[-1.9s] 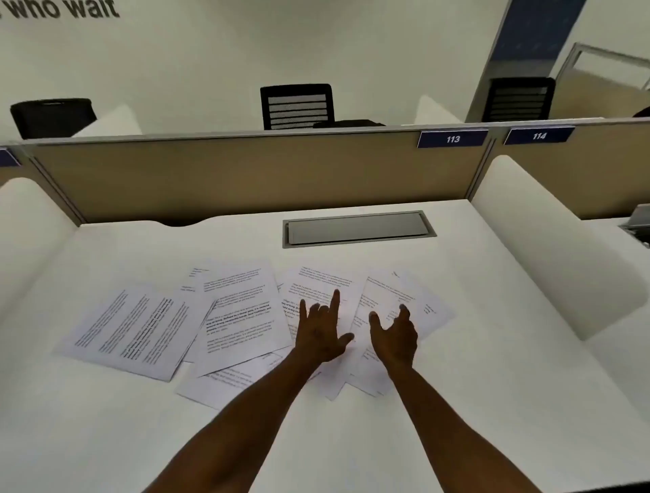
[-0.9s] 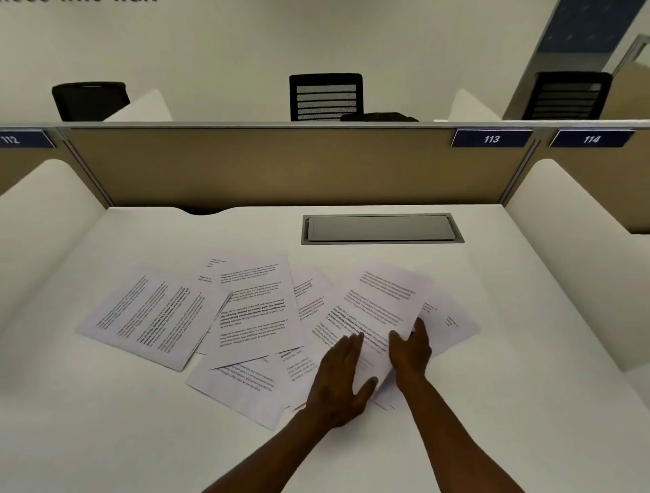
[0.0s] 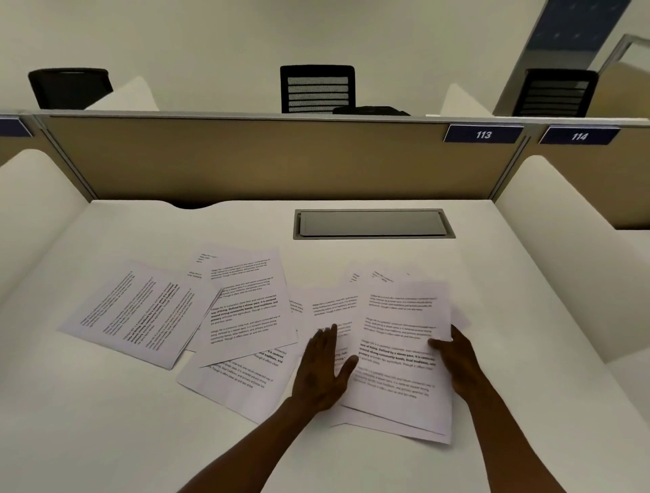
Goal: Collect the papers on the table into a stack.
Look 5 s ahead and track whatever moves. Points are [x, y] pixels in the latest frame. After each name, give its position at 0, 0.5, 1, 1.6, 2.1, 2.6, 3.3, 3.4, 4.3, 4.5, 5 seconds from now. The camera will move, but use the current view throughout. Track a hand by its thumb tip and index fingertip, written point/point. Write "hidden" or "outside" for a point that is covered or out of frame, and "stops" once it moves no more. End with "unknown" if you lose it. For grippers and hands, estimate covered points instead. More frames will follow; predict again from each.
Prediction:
stack of printed papers: [398, 351] [404, 346] [407, 347] [413, 346] [425, 347] [436, 347] [421, 344] [420, 343] [395, 357] [398, 351] [399, 294]
left hand: [353, 355]/[330, 323] [352, 346]/[330, 314] [360, 341]/[331, 306] [376, 324]/[335, 298] [398, 323]/[383, 303] [406, 343]/[404, 317] [395, 316]/[373, 285] [387, 318]/[375, 299] [369, 329]/[366, 315] [373, 327]/[372, 313] [358, 289]/[353, 267]
right hand: [430, 343]/[433, 323] [427, 350]/[443, 331] [423, 362]/[474, 352] [414, 368]/[453, 350] [415, 368]/[450, 351] [422, 369]/[454, 355] [417, 370]/[449, 354] [418, 371]/[448, 353] [408, 376]/[436, 348] [411, 362]/[447, 346] [434, 310]/[434, 301]

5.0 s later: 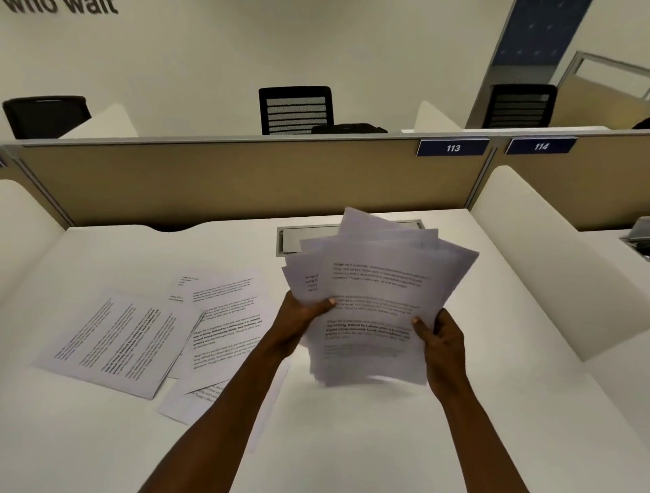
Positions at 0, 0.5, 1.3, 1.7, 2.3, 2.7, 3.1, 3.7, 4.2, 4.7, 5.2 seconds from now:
stack of printed papers: [373, 307] [362, 310] [392, 329] [364, 344] stops
printed paper sheets: [225, 327] [225, 327] [225, 327] [212, 326] [263, 344] [277, 353] [268, 387] [268, 385] [237, 364] [136, 342] [145, 353]
printed paper sheet: [122, 342] [122, 342] [122, 342] [122, 342] [122, 342] [122, 342] [122, 342] [122, 342] [122, 342] [87, 350] [49, 358]
left hand: [337, 304]/[332, 282] [339, 322]/[333, 307] [330, 339]/[315, 314] [269, 370]/[248, 346] [272, 407]/[271, 391] [244, 386]/[234, 370] [230, 388]/[203, 371] [233, 373]/[230, 361] [183, 370]/[181, 358] [113, 369]/[109, 370] [99, 360]/[102, 362]
right hand: [413, 320]/[413, 311] [401, 326]/[407, 312] [423, 347]/[437, 325] [380, 341]/[406, 321] [279, 352]/[312, 333] [302, 356]/[330, 330] [295, 380]/[314, 345] [287, 375]/[305, 358] [260, 352]/[263, 337] [141, 307]/[145, 300] [150, 345]/[152, 323]

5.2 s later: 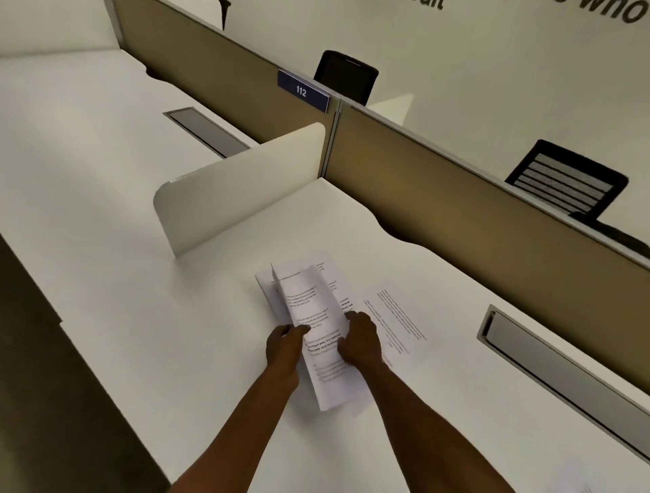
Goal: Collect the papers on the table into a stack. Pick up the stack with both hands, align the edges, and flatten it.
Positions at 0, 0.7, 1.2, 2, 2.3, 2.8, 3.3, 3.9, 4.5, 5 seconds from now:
stack of printed papers: [574, 480] [574, 480] [574, 480] [574, 480] [574, 480] [574, 480] [574, 480] outside outside outside
printed paper sheets: [323, 335] [326, 331] [354, 317] [379, 361] [380, 362] [383, 374] [466, 479] outside hidden hidden
left hand: [310, 330]/[305, 328] [313, 329]/[308, 319] [340, 312]/[331, 289] [364, 330]/[351, 310] [364, 332]/[353, 307] [371, 343]/[363, 329] [436, 416]/[435, 393] outside outside outside
right hand: [339, 340]/[347, 319] [345, 344]/[358, 316] [377, 327]/[396, 316] [406, 376]/[407, 389] [399, 376]/[403, 379] [401, 392]/[411, 386] outside/[498, 480] outside outside outside

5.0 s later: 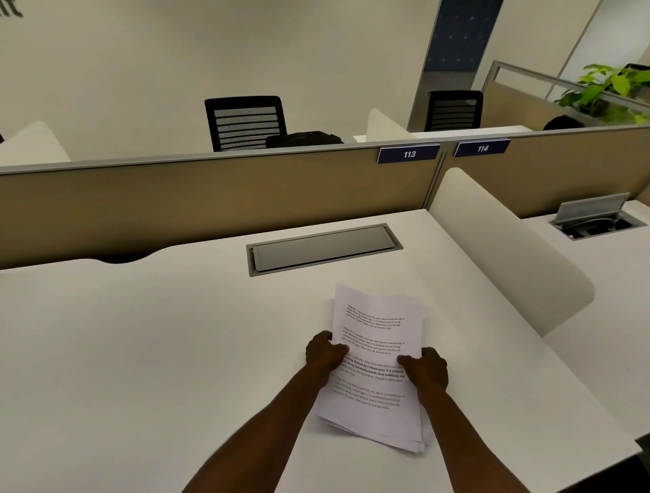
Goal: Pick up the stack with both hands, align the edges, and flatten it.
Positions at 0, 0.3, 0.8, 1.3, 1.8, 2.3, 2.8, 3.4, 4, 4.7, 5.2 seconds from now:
stack of printed papers: [374, 366] [359, 381] [305, 339] [269, 385] [264, 379] [261, 372] [229, 394] [179, 425] [223, 424] [222, 408] [220, 409]
left hand: [347, 347]/[339, 341] [333, 362]/[326, 346] [278, 333]/[271, 309] [258, 365]/[255, 345] [254, 377]/[253, 355] [252, 390]/[249, 369] [246, 355]/[222, 279] [197, 365]/[190, 352] [218, 398]/[210, 383] [213, 395]/[206, 380] [212, 396]/[209, 386]
right hand: [396, 358]/[412, 355] [384, 367]/[397, 360] [353, 330]/[359, 314] [329, 356]/[335, 340] [322, 366]/[327, 351] [312, 377]/[318, 362] [314, 358]/[309, 366] [336, 350]/[360, 302] [315, 379]/[321, 362] [314, 375]/[320, 356] [314, 384]/[319, 366]

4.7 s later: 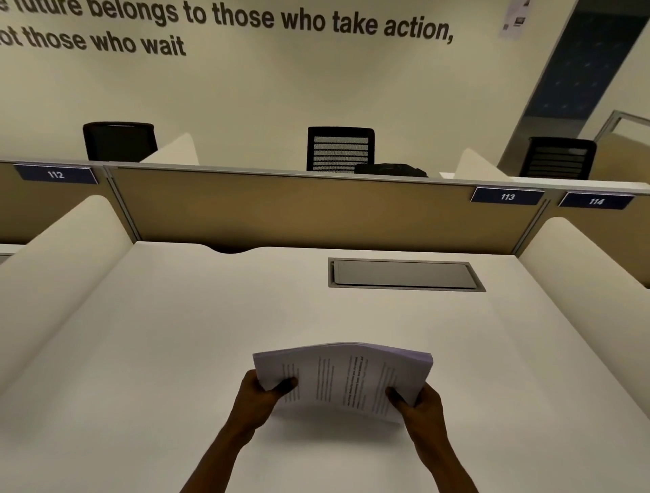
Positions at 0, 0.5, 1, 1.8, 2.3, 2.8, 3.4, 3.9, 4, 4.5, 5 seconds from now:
stack of printed papers: [341, 381] [341, 381] [351, 371] [340, 351] [349, 355] [344, 359] [344, 356] [343, 345] [342, 348] [334, 339] [333, 373]
left hand: [295, 383]/[290, 367] [298, 381]/[291, 373] [311, 343]/[291, 282] [302, 340]/[309, 340] [309, 355]/[314, 351] [308, 368]/[312, 359] [305, 374]/[310, 366] [312, 325]/[292, 269] [314, 320]/[309, 269] [278, 323]/[278, 320] [281, 364]/[280, 352]
right hand: [387, 392]/[395, 375] [384, 401]/[392, 385] [399, 361]/[392, 357] [377, 360]/[377, 342] [371, 371]/[371, 357] [363, 384]/[365, 370] [364, 387]/[366, 373] [383, 363]/[374, 354] [380, 356]/[371, 353] [401, 350]/[431, 308] [385, 375]/[388, 364]

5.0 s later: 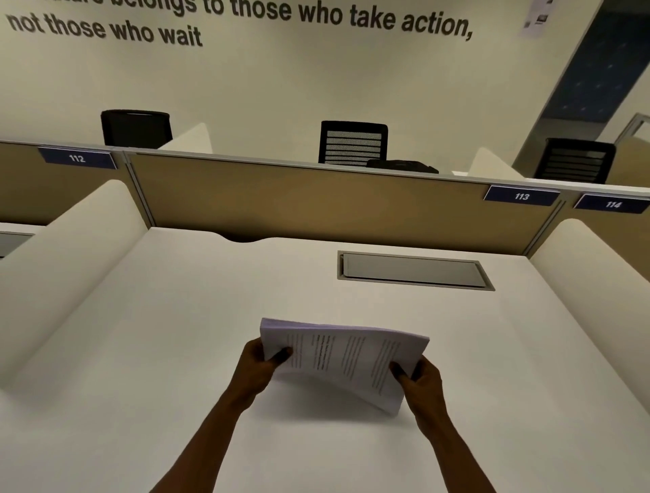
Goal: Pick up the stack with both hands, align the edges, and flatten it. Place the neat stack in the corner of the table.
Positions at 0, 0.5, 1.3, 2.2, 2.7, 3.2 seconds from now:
stack of printed papers: [341, 361] [343, 350] [346, 337] [230, 348] [183, 295] [158, 253]
left hand: [291, 349]/[290, 338] [286, 348]/[286, 337] [304, 313]/[293, 268] [193, 326]/[199, 333] [152, 282]/[153, 283] [126, 231]/[126, 245]
right hand: [392, 365]/[395, 354] [394, 365]/[396, 352] [388, 315]/[379, 310] [266, 329]/[266, 313] [212, 284]/[212, 276] [176, 250]/[180, 243]

